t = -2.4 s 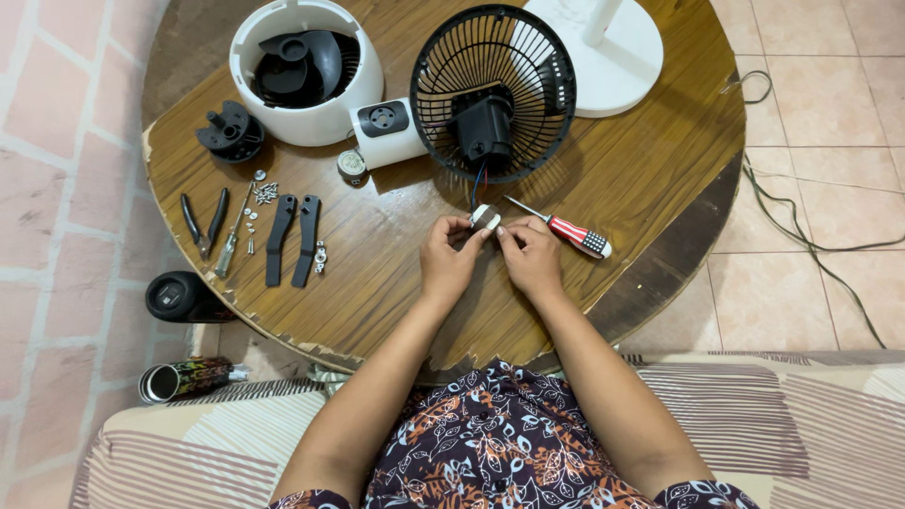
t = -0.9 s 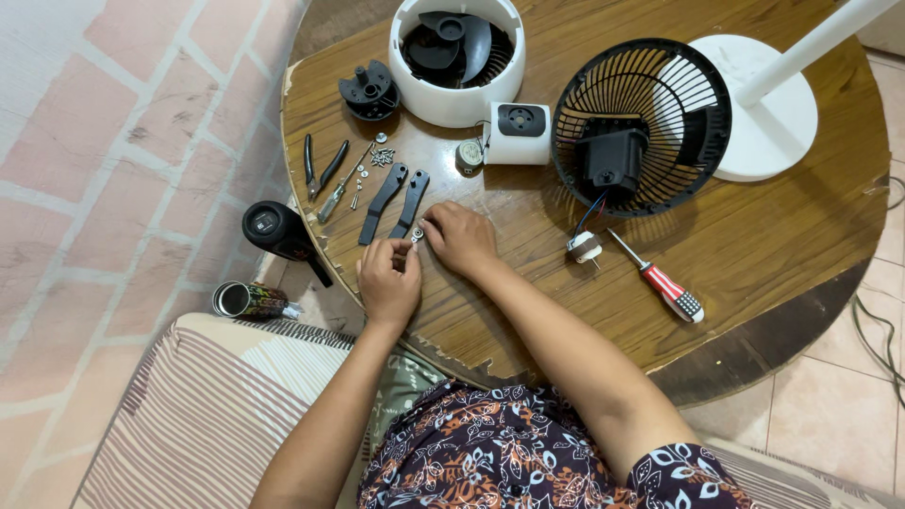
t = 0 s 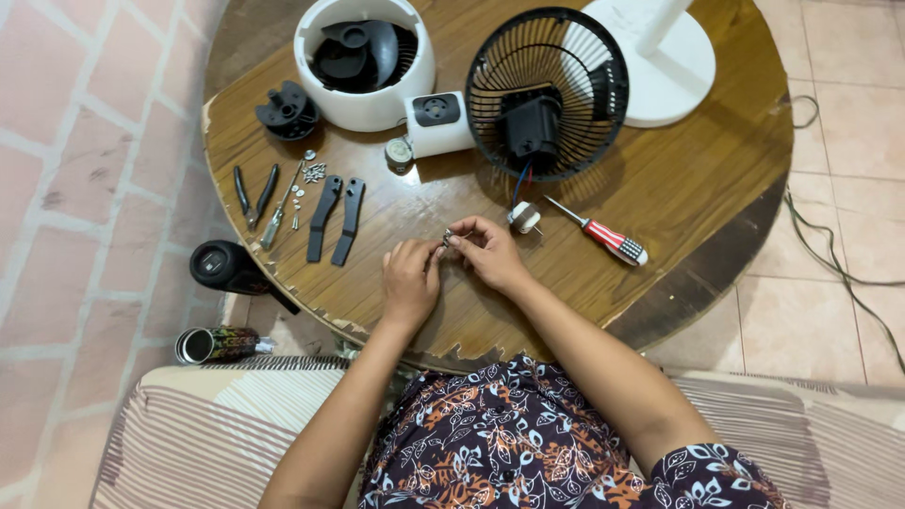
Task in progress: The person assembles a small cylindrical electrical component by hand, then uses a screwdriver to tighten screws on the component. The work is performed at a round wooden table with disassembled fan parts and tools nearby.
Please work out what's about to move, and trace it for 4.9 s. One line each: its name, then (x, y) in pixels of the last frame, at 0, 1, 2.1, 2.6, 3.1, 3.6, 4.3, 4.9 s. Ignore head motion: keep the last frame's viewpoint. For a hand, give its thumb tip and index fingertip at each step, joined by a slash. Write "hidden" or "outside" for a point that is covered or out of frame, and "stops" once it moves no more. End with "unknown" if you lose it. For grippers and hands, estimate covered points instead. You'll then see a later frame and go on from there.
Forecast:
small silver metal motor bracket: (447, 239) (549, 244) (551, 237) (551, 232) (549, 230) (547, 230) (540, 225) (538, 223)
left hand: (439, 252)/(438, 247) (539, 255)/(542, 247) (536, 227)/(534, 200) (530, 221)/(526, 198) (531, 222)/(528, 200) (532, 223)/(527, 200) (528, 223)/(526, 199) (518, 224)/(525, 201)
right hand: (450, 236)/(448, 227) (547, 258)/(557, 229) (547, 250)/(563, 230) (547, 249)/(562, 225) (545, 248)/(560, 223) (543, 247)/(560, 222) (536, 245)/(555, 217) (534, 242)/(552, 218)

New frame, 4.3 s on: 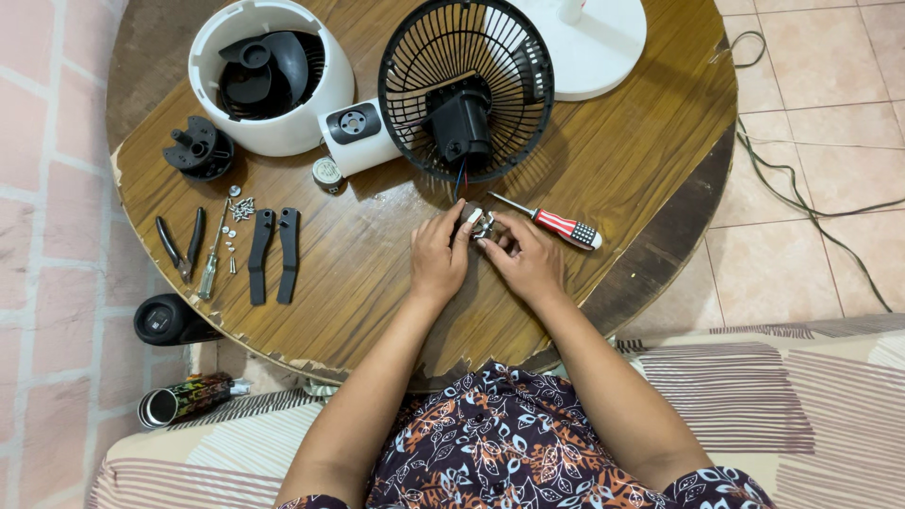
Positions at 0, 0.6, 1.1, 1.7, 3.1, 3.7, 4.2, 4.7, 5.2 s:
left hand: (468, 226)/(462, 202) (460, 228)/(462, 203) (461, 230)/(463, 204) (468, 232)/(467, 205) (472, 242)/(457, 199) (422, 269)/(401, 236) (281, 278)/(269, 270) (214, 288)/(211, 287) (214, 281)/(212, 283)
right hand: (481, 247)/(495, 215) (479, 244)/(494, 215) (480, 243)/(494, 214) (481, 242)/(493, 214) (479, 239)/(494, 210) (480, 235)/(487, 230) (321, 264)/(318, 254) (296, 257)/(313, 256) (291, 254)/(311, 256)

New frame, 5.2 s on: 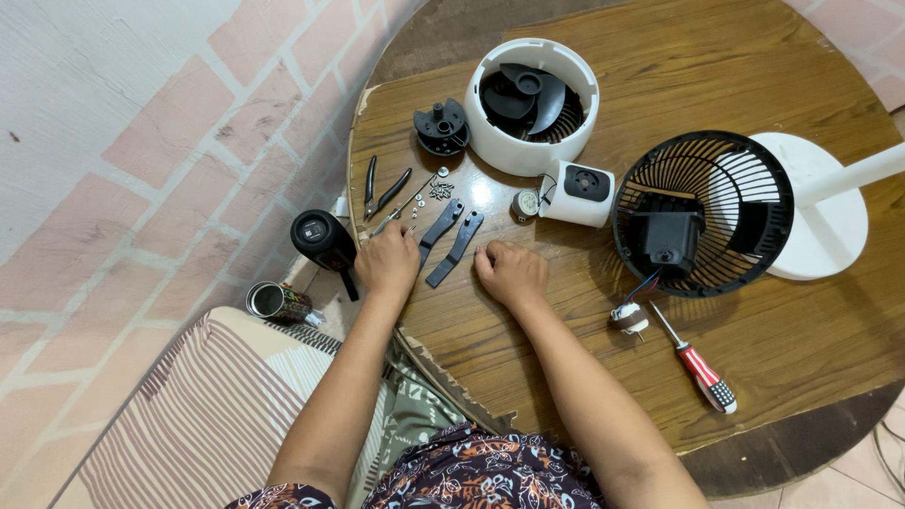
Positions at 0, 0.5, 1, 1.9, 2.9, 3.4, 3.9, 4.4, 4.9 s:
screwdriver with stars-and-stripes handle: (696, 366) (696, 366) (696, 366) (688, 355) (637, 335) stops
left hand: (409, 233)/(404, 232) (407, 232)/(401, 229) (428, 232)/(423, 230) (584, 296)/(593, 295) (579, 283)/(576, 282) (580, 287)/(575, 287) (581, 287)/(573, 286) (580, 288)/(574, 286) (582, 289)/(581, 285)
right hand: (480, 250)/(490, 261) (481, 248)/(492, 261) (489, 254)/(501, 263) (690, 357)/(703, 342) (662, 353)/(681, 336) (655, 350)/(671, 335) stops

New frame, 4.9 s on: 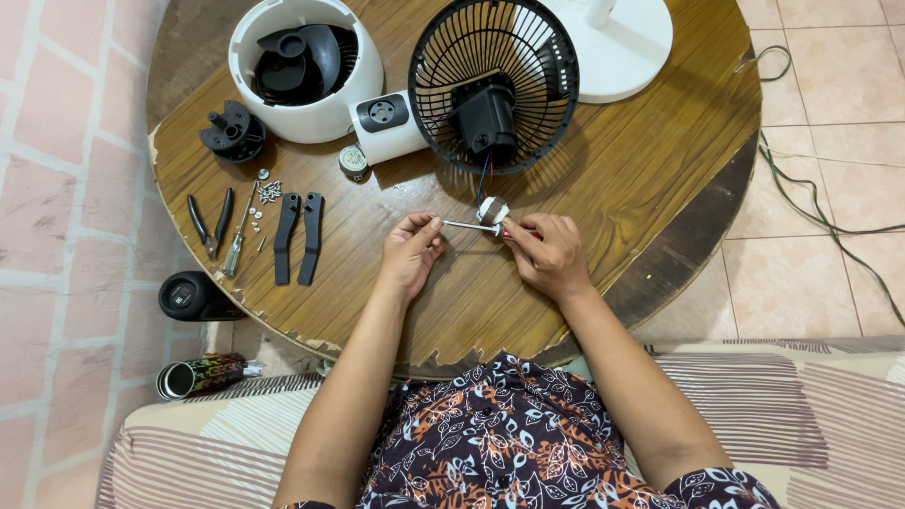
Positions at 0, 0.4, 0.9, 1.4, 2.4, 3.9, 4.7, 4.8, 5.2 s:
small cylindrical fan motor with wires: (492, 212) (492, 212) (492, 212) (492, 212) (439, 199) (438, 201) (445, 204) stops
screwdriver with stars-and-stripes handle: (512, 232) (511, 233) (513, 231) (545, 232) (538, 243) (534, 240) (533, 237) (533, 238) (531, 244)
long thin silver screw: (437, 221) (437, 218) (438, 213) (474, 190) (457, 197) (456, 196) (461, 196) (461, 196) hidden
left hand: (433, 221)/(432, 217) (437, 224)/(437, 218) (444, 230)/(441, 212) (491, 243)/(469, 201) (456, 209)/(433, 183) (454, 210)/(433, 183) (459, 216)/(442, 184) (459, 218)/(444, 186) (460, 220)/(448, 189)
right hand: (508, 239)/(507, 223) (508, 242)/(505, 221) (509, 243)/(508, 218) (540, 240)/(544, 214) (532, 248)/(533, 227) (526, 244)/(529, 225) (526, 243)/(529, 226) (525, 243)/(529, 226) (522, 256)/(537, 237)

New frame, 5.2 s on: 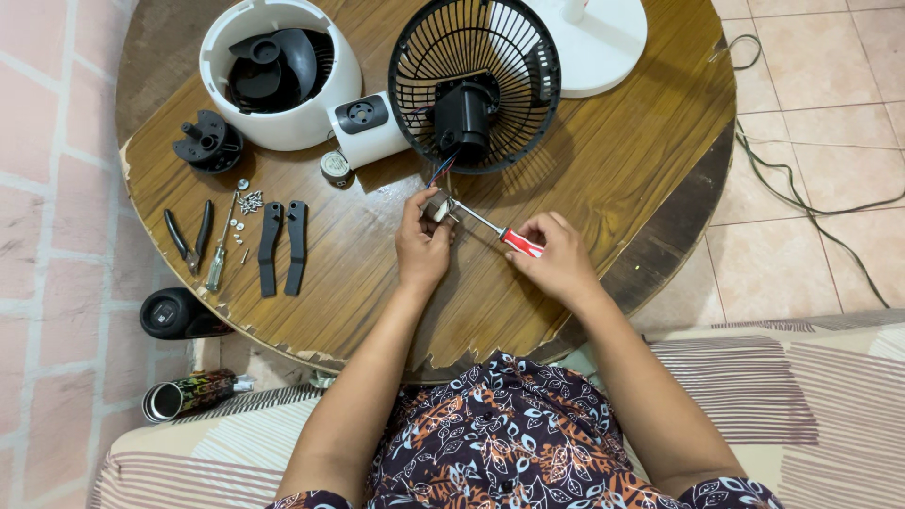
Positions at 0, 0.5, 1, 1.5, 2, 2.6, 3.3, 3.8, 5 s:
screwdriver with stars-and-stripes handle: (520, 243) (515, 256) (513, 248) (512, 260) (509, 249) (510, 263) (511, 260) (514, 253) (518, 251)
right hand: (512, 255)/(525, 235) (519, 240)/(501, 242) (501, 260)/(516, 243) (506, 245)/(498, 252) (498, 259)/(512, 249) (501, 243)/(495, 258) (500, 249)/(500, 256) (505, 262)/(519, 234) (505, 260)/(519, 238)

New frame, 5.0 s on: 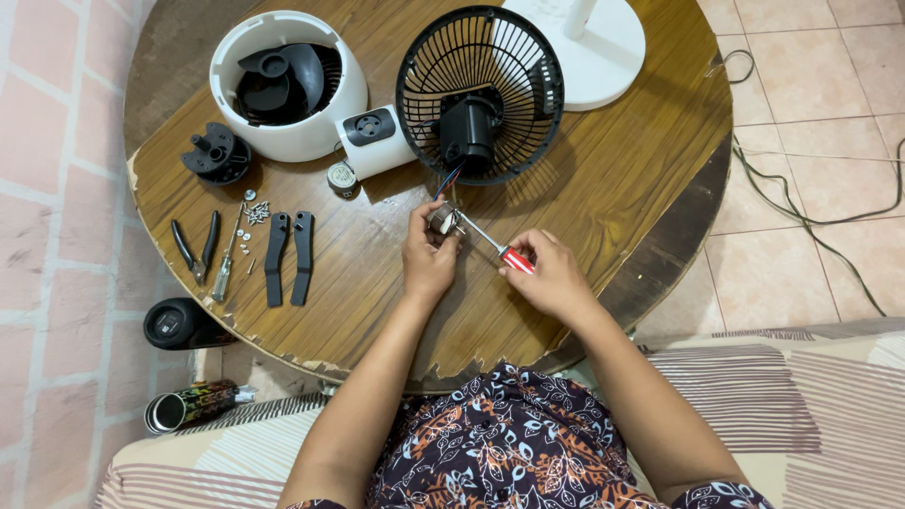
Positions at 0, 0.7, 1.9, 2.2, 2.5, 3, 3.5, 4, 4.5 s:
right hand: (505, 269)/(518, 247) (500, 280)/(516, 246) (503, 274)/(519, 257) (505, 260)/(507, 263) (508, 257)/(502, 265) (504, 262)/(504, 265) (508, 272)/(525, 245) (508, 259)/(498, 269) (500, 273)/(515, 261)

